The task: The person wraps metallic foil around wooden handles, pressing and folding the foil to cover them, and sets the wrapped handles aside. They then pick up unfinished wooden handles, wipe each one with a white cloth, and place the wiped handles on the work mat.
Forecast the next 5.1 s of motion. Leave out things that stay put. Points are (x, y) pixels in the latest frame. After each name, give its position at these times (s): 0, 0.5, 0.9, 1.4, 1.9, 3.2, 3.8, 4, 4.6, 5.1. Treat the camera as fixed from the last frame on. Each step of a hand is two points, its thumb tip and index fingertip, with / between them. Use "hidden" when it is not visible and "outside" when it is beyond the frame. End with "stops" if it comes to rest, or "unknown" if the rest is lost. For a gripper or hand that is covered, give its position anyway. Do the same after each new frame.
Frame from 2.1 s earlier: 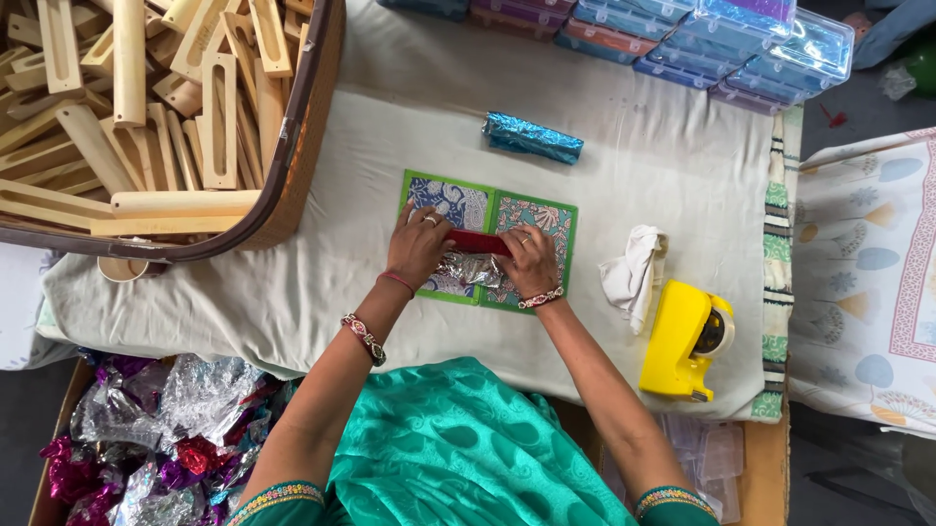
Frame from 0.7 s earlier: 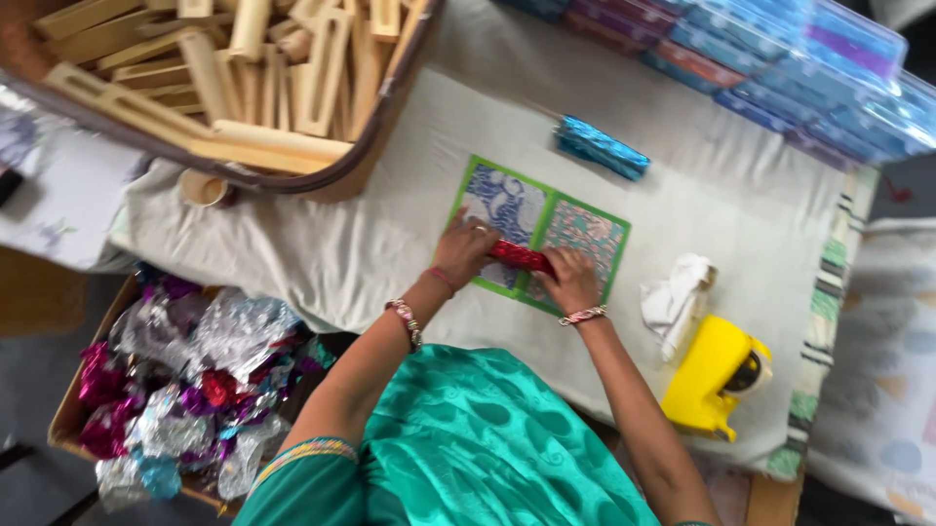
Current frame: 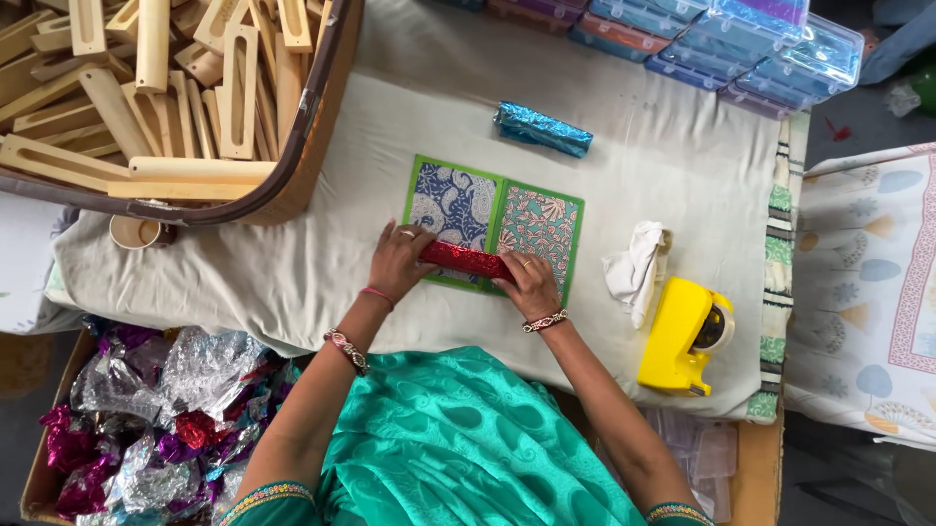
red foil-wrapped handle: (465, 262) (479, 264) (480, 267) (489, 226) (520, 164) (542, 151) stops
left hand: (434, 267)/(434, 237) (462, 276)/(464, 235) (458, 278)/(462, 238) (434, 274)/(422, 235) (431, 272)/(424, 238) (433, 277)/(426, 243) (434, 278)/(427, 243) (427, 284)/(424, 248) (307, 169)/(295, 142) (59, 48)/(71, 62)
right hand: (494, 283)/(502, 252) (501, 287)/(507, 255) (502, 293)/(517, 259) (506, 247)/(510, 217) (535, 183)/(538, 151) (524, 191)/(534, 171) (502, 257)/(511, 228) (527, 286)/(537, 259) (540, 256)/(556, 242) (546, 261)/(561, 243)

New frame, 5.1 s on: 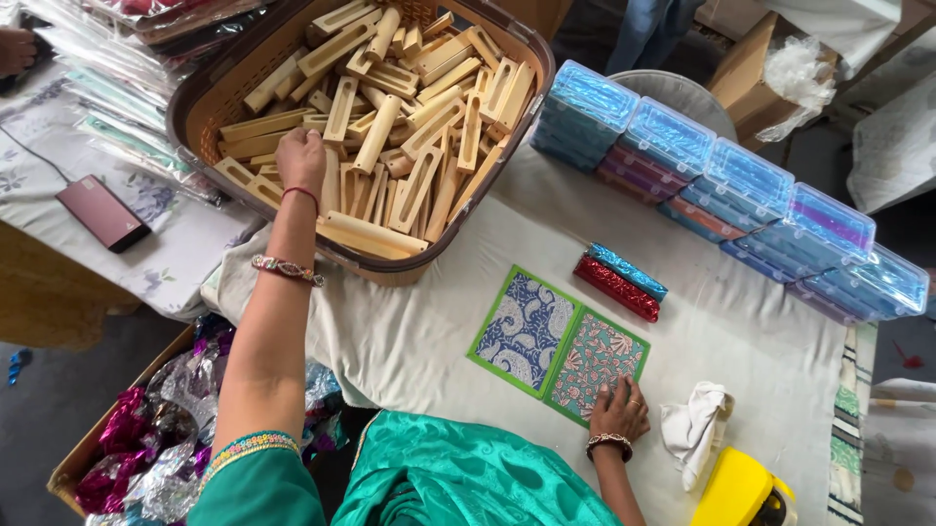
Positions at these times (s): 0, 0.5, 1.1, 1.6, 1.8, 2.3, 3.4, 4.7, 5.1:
slotted wooden handle: (377, 134) (377, 134) (377, 134) (392, 131) (384, 81) (617, 356) (544, 339) (562, 348) (567, 348)
slotted wooden handle: (341, 110) (343, 99) (354, 109) (381, 126) (391, 75) (678, 371) (772, 345) stops
white cloth: (693, 428) (693, 428) (693, 428) (693, 428) (693, 428) (693, 428) (637, 375) (591, 362) (560, 370)
left hand: (314, 129)/(313, 138) (344, 125)/(334, 119) (338, 139)/(327, 130) (393, 166)/(362, 149) (382, 123)/(373, 129) (596, 367)/(594, 373) (509, 331)/(524, 341) (532, 358)/(538, 330) (528, 364)/(539, 340)
right hand: (603, 387)/(621, 375) (607, 387)/(623, 376) (609, 388)/(624, 378) (609, 389)/(623, 380) (615, 394)/(631, 383) (620, 394)/(636, 384) (641, 390)/(645, 367) (576, 360)/(566, 347) (547, 364)/(542, 347)

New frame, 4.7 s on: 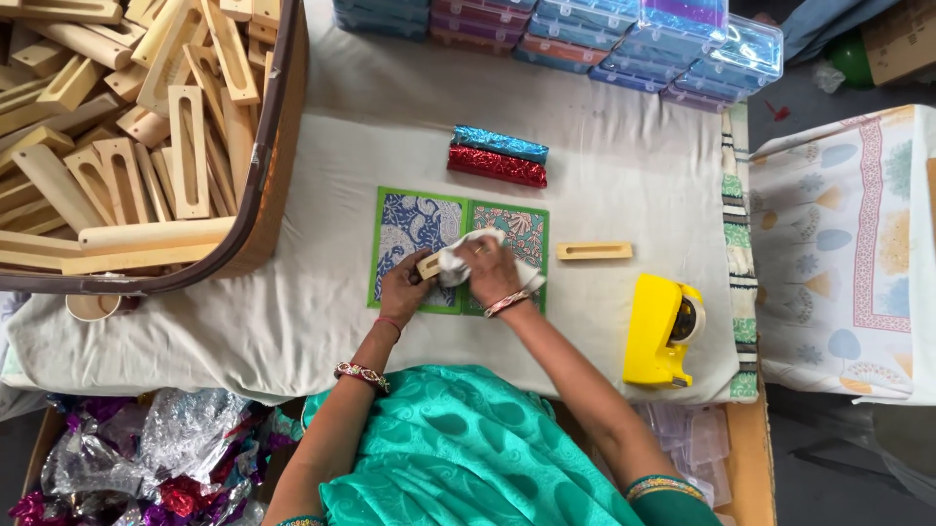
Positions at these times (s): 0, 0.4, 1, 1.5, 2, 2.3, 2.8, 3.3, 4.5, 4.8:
white cloth: (487, 257) (460, 278) (466, 276) (496, 247) (477, 270) (504, 253) (495, 259) (461, 268) (490, 234) (457, 251)
left hand: (432, 276)/(427, 245) (431, 282)/(433, 254) (435, 280)/(432, 255) (434, 280)/(428, 254) (427, 284)/(429, 254) (437, 281)/(432, 254) (437, 279)/(431, 253) (431, 282)/(432, 258) (432, 272)/(445, 279) (427, 255)/(447, 261)
right hand: (472, 261)/(457, 253) (445, 278)/(434, 264) (458, 278)/(442, 262) (491, 255)/(478, 229) (466, 275)/(449, 260) (485, 257)/(477, 241) (485, 264)/(472, 247) (456, 284)/(445, 264) (484, 257)/(487, 228) (457, 284)/(447, 255)

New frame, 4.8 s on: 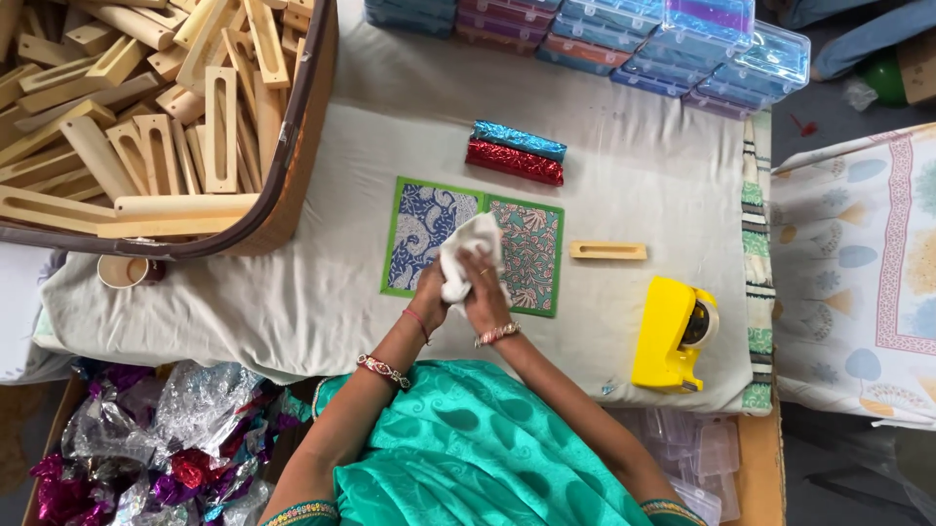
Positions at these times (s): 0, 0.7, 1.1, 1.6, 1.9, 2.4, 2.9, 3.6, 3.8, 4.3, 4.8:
slotted wooden handle: (464, 260) (481, 257) (477, 257) (454, 251) (447, 249) (444, 260) (447, 256) (444, 255) (437, 257) stops
white cloth: (471, 251) (506, 238) (487, 248) (453, 248) (448, 266) (440, 224) (450, 297) (470, 259) (459, 242) stops
left hand: (442, 253)/(461, 261) (466, 274)/(474, 269) (458, 263)/(475, 256) (426, 250)/(449, 246) (416, 253)/(446, 251) (418, 253)/(451, 253) (414, 253)/(450, 255) (424, 248)/(449, 260) (411, 248)/(442, 252) (407, 245)/(436, 249) (420, 248)/(433, 272)
right hand: (470, 283)/(461, 253) (512, 226)/(506, 222) (503, 257)/(508, 229) (454, 269)/(452, 261) (446, 290)/(437, 269) (442, 238)/(441, 214) (458, 331)/(449, 308) (470, 257)/(479, 241) (462, 244)/(464, 223) (458, 240)/(452, 221) (462, 250)/(447, 233)

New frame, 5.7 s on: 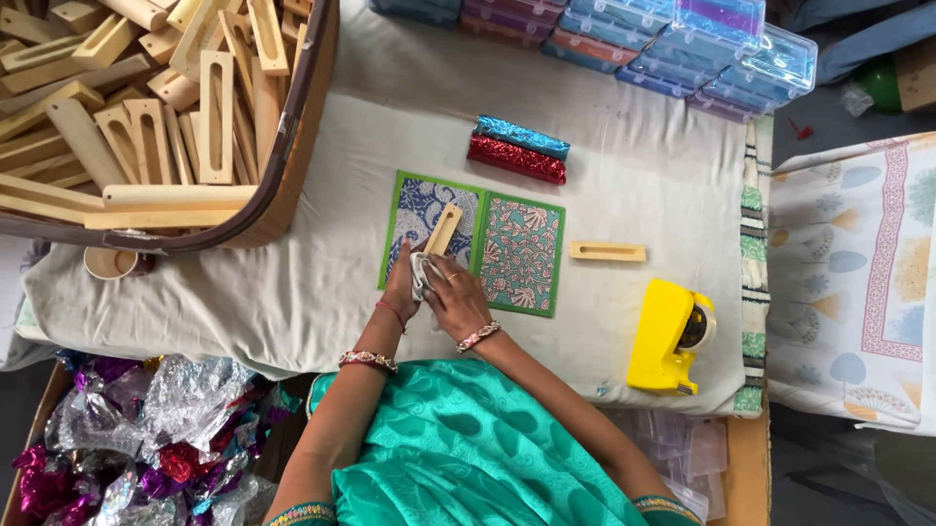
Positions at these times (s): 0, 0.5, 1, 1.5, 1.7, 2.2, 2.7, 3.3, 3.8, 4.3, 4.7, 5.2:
slotted wooden handle: (437, 244) (432, 249) (437, 247) (439, 247) (443, 252) (438, 248) (433, 255) (431, 253) (425, 249) (443, 264) (450, 253) (448, 265)
white cloth: (427, 273) (426, 240) (444, 262) (450, 272) (436, 295) (424, 277) (433, 248) (439, 227) (443, 301) (460, 230) (449, 286) (444, 252)
left hand: (407, 241)/(435, 243) (393, 246)/(422, 244) (402, 246)/(431, 241) (425, 254)/(431, 242) (427, 257)/(429, 244) (404, 247)/(432, 243) (395, 248)/(424, 243) (395, 246)/(424, 241) (427, 255)/(432, 244) (432, 253)/(447, 260) (436, 246)/(451, 256) (417, 250)/(443, 265)
right hand: (428, 294)/(427, 269) (435, 257)/(430, 225) (455, 267)/(439, 253) (452, 284)/(434, 269) (446, 298)/(428, 286) (425, 290)/(420, 262) (431, 259)/(430, 231) (435, 241)/(442, 211) (457, 313)/(437, 302) (469, 240)/(461, 211) (473, 295)/(454, 270) (455, 262)/(447, 237)

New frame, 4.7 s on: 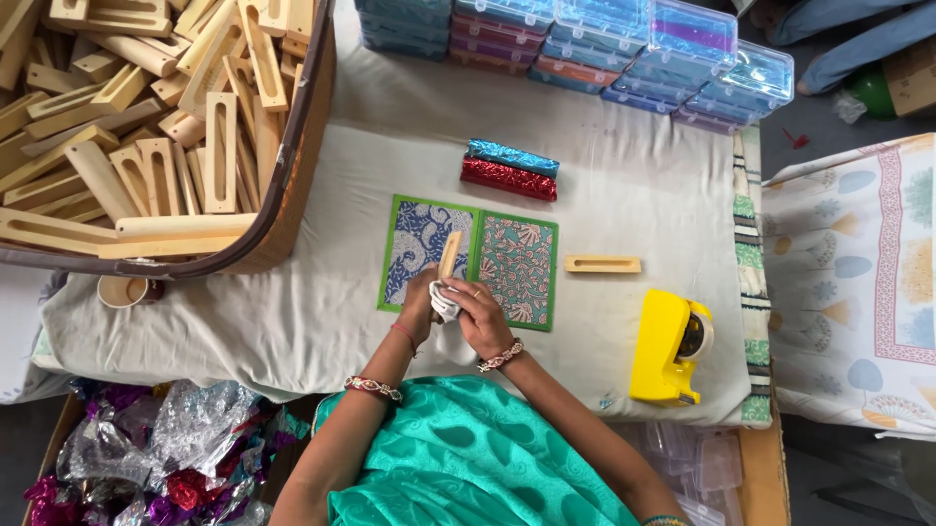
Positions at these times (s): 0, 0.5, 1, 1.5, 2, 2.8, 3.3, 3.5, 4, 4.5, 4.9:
slotted wooden handle: (446, 269) (446, 282) (446, 276) (444, 272) (452, 276) (463, 253) (459, 261) (462, 256) (463, 269) (464, 257) (453, 243)
white cloth: (443, 301) (439, 269) (419, 308) (455, 291) (432, 303) (445, 280) (474, 235) (472, 281) (483, 253) (490, 251) (474, 268)
left hand: (432, 263)/(447, 272) (414, 268)/(441, 281) (390, 269)/(432, 265) (400, 265)/(435, 261) (418, 271)/(439, 281) (435, 272)/(443, 272) (444, 292)/(443, 273) (446, 293)/(446, 277) (443, 303)/(445, 283) (467, 258)/(473, 266) (452, 235)/(464, 239)
right hand: (467, 309)/(447, 285) (451, 278)/(442, 253) (431, 322)/(413, 301) (452, 299)/(437, 287) (444, 315)/(422, 294) (454, 291)/(443, 266) (471, 246)/(469, 220) (455, 293)/(445, 267) (475, 233)/(478, 222) (484, 233)/(488, 240) (476, 248)/(475, 230)

